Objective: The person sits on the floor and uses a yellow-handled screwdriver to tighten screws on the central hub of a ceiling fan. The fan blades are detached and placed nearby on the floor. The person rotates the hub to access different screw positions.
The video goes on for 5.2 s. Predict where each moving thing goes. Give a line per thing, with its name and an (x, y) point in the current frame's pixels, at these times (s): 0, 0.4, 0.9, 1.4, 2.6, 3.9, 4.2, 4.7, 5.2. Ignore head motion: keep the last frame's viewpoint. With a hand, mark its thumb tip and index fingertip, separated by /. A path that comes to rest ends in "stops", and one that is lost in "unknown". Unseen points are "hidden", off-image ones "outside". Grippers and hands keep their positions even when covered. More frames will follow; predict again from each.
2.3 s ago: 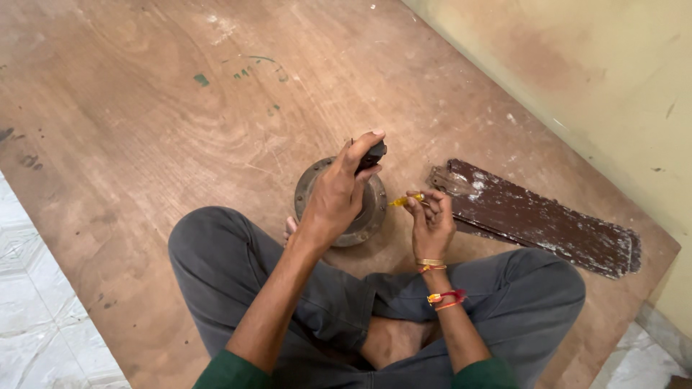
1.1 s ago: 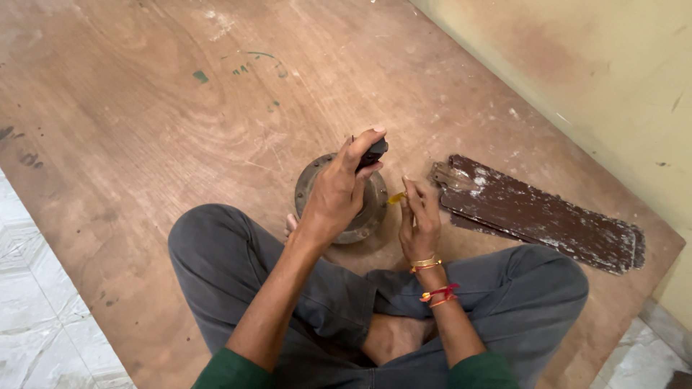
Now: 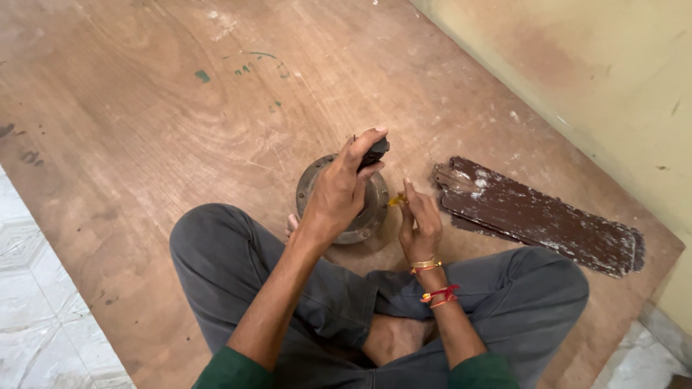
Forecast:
right hand: (402, 200)/(406, 177) (403, 198)/(408, 178) (404, 201)/(409, 180) (394, 200)/(404, 175) (398, 201)/(403, 180) (403, 202)/(407, 181) (405, 201)/(410, 179) (395, 199)/(403, 192) (395, 193)/(404, 187)

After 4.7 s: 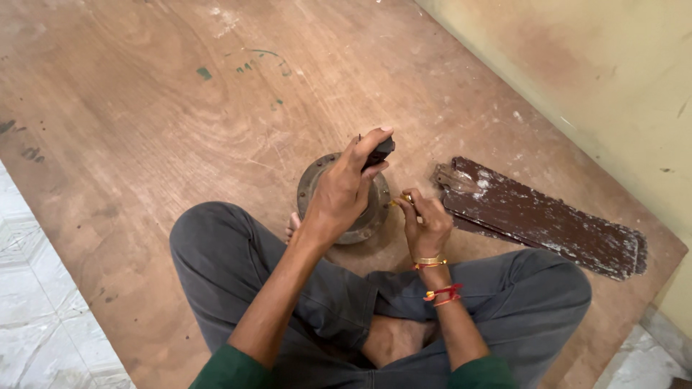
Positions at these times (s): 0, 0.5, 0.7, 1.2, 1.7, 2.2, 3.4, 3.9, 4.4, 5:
yellow-handled screwdriver: (400, 201) (396, 199) (406, 190) (398, 189) (393, 185) (392, 187) (395, 188) (395, 187) stops
left hand: (373, 167)/(382, 127) (371, 167)/(380, 129) (374, 167)/(378, 130) (364, 168)/(375, 129) (368, 169)/(377, 130) (369, 168)/(374, 130) (370, 166)/(343, 116) (371, 166)/(361, 127) stops
right hand: (398, 198)/(406, 192) (398, 192)/(407, 187) (411, 186)/(418, 180) (402, 183)/(411, 179) (395, 171)/(401, 153) (395, 179)/(397, 159) (399, 183)/(403, 164) (398, 187)/(403, 163) (404, 180)/(409, 157) (390, 183)/(395, 161)

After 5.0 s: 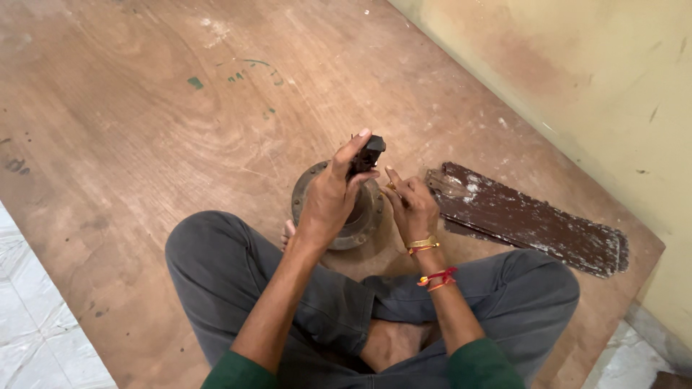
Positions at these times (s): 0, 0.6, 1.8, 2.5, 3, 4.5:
yellow-handled screwdriver: (386, 189) (390, 188) (388, 193) (390, 189) (390, 189) (393, 210)
right hand: (385, 189)/(389, 168) (395, 184)/(398, 163) (390, 187)/(395, 166) (397, 183)/(397, 159) (385, 189)/(394, 166) (397, 207)/(405, 201)

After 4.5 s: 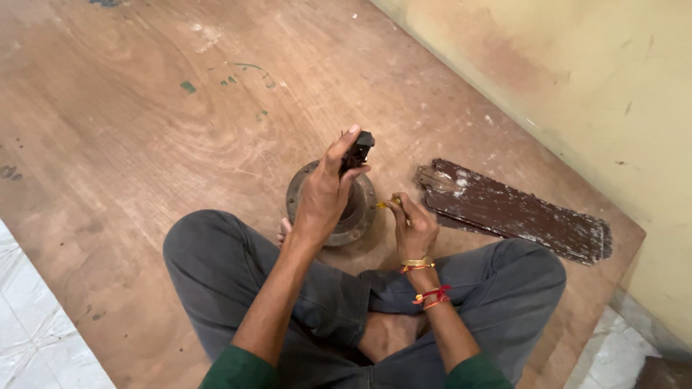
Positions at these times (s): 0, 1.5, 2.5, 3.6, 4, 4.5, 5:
ceiling fan hub with downrod: (334, 194) (356, 211) (335, 199) (355, 187) stops
yellow-handled screwdriver: (385, 204) (411, 234) (381, 231) (395, 223) (404, 222) stops
left hand: (358, 167)/(349, 130) (349, 191)/(309, 132) (288, 197)/(289, 202) (309, 196)/(308, 185) (307, 187)/(300, 177) (308, 189)/(299, 181) (314, 189)/(307, 189)
right hand: (389, 201)/(397, 195) (423, 221)/(416, 218) (369, 223)/(378, 240) (387, 212)/(387, 229) (389, 218)/(390, 211) stops

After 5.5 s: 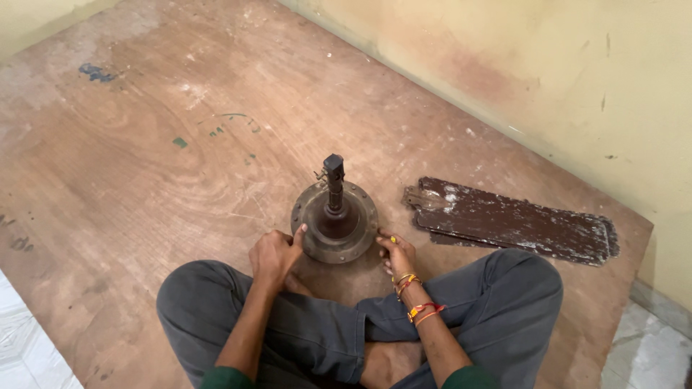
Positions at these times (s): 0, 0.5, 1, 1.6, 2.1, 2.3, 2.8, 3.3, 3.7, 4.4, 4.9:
yellow-handled screwdriver: (393, 240) (390, 243) (392, 241) (390, 241) (389, 242) (386, 245) (377, 249) (382, 241) (384, 248) (389, 260) (391, 243)
left hand: (302, 228)/(290, 246) (288, 223)/(279, 216) (295, 222)/(295, 228) (277, 217)/(281, 221) (288, 223)/(288, 233) (290, 227)/(288, 222) (297, 239)/(302, 232) (304, 241)/(308, 233) (310, 245)/(302, 252) (299, 238)/(295, 244) (301, 234)/(292, 221)
right hand: (379, 240)/(378, 231) (378, 243)/(378, 233) (379, 240)/(380, 229) (377, 241)/(377, 230) (375, 237)/(376, 241) (374, 236)/(376, 250) (363, 242)/(372, 258) (371, 235)/(382, 250) (389, 227)/(386, 244) (382, 233)/(377, 236) (381, 238)/(382, 230)

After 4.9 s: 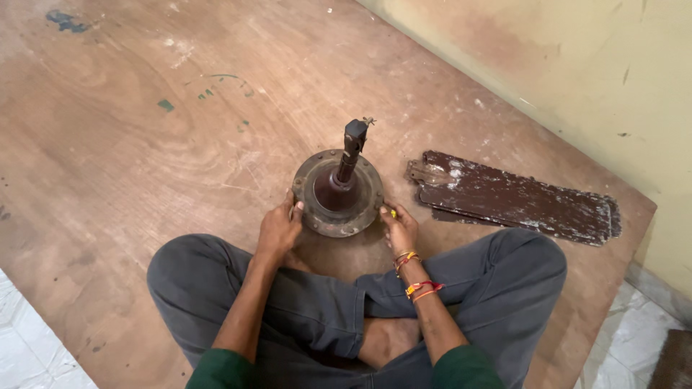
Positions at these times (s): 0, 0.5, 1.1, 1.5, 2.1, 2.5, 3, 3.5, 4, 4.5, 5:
yellow-handled screwdriver: (393, 215) (390, 214) (397, 211) (390, 214) (395, 193) (395, 192) (387, 198) (382, 202) stops
left hand: (300, 204)/(289, 190) (300, 205)/(286, 187) (290, 196)/(284, 215) (299, 200)/(286, 179) (302, 211)/(289, 180) (303, 212)/(290, 181) (305, 212)/(293, 181) (307, 212)/(291, 180) (307, 211)/(291, 180) (307, 214)/(292, 182) (308, 188)/(294, 141)
right hand: (382, 210)/(383, 201) (382, 209)/(379, 209) (390, 202)/(387, 199) (380, 210)/(378, 202) (409, 191)/(408, 182) (408, 191)/(406, 178) (397, 196)/(395, 184) (395, 200)/(390, 188) (383, 205)/(385, 189) (393, 197)/(395, 190) (388, 199)/(388, 191)

